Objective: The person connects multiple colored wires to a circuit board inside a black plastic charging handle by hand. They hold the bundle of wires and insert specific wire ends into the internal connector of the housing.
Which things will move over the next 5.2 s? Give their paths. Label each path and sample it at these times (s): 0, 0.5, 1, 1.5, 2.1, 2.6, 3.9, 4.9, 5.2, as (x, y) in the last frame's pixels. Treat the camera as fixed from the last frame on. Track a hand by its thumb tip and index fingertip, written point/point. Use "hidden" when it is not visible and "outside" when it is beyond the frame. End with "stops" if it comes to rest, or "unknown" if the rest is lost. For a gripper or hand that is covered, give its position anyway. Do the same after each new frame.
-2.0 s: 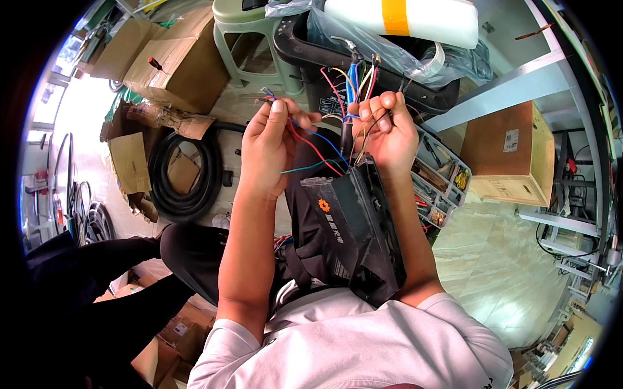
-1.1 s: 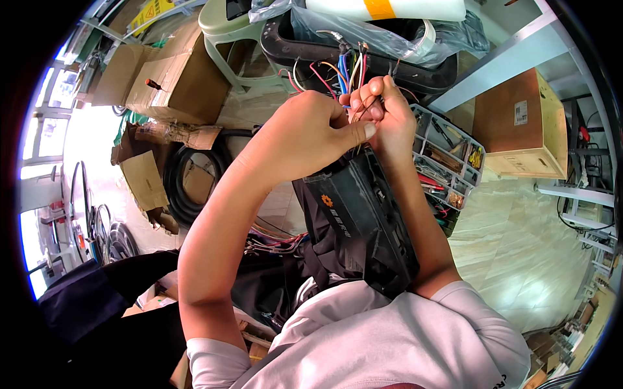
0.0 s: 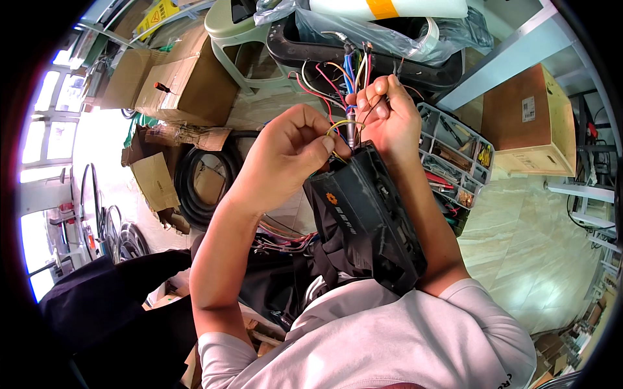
left hand: (334, 139)/(331, 139) (325, 135)/(331, 141) (298, 102)/(323, 111) (308, 90)/(325, 86) (295, 81)/(309, 75) (296, 76)/(312, 77) (316, 68)/(330, 72) (326, 65)/(336, 67) (327, 65)/(337, 67)

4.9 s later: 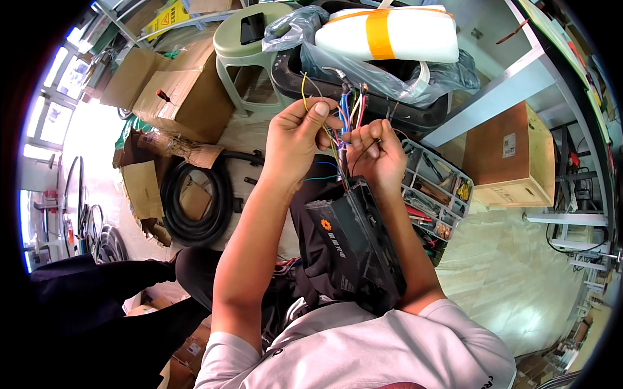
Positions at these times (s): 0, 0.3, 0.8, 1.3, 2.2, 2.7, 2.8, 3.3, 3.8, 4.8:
left hand: (326, 103)/(334, 105) (327, 103)/(335, 106) (342, 117)/(342, 122) (356, 151)/(341, 149) (345, 134)/(343, 143) (339, 132)/(336, 142) (339, 131)/(338, 141) (349, 134)/(343, 143) (298, 121)/(318, 129) (286, 134)/(296, 141)
right hand: (388, 118)/(378, 137) (388, 119)/(377, 138) (386, 118)/(371, 133) (381, 116)/(359, 128) (368, 124)/(349, 118) (370, 127)/(374, 118) (369, 126)/(366, 117) (369, 120)/(353, 121) (379, 121)/(359, 125) (392, 122)/(378, 138)

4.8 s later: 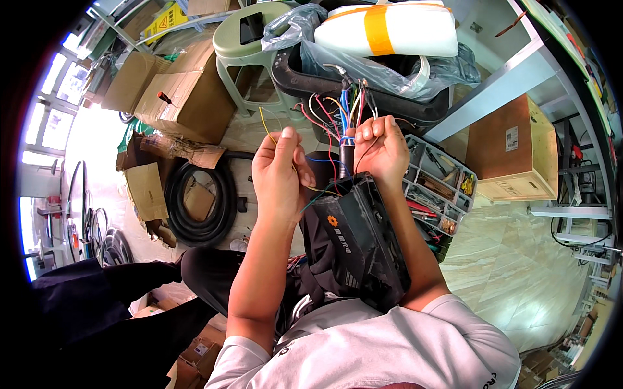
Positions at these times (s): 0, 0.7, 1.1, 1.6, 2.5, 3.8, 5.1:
left hand: (288, 131)/(299, 137) (311, 121)/(313, 120) (302, 121)/(308, 119) (290, 125)/(300, 122) (312, 109)/(315, 109) (311, 117)/(301, 90) (308, 118)/(308, 104)

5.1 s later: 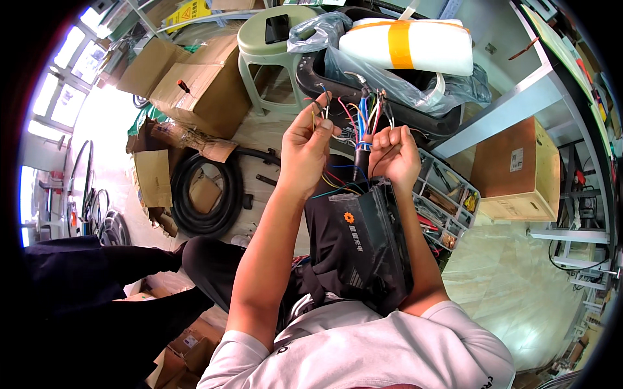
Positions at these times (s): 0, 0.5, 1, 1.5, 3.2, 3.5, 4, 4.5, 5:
black plastic charging handle housing: (373, 243) (373, 242) hidden hidden (372, 240) (371, 240) (366, 245) (360, 248) (360, 247)

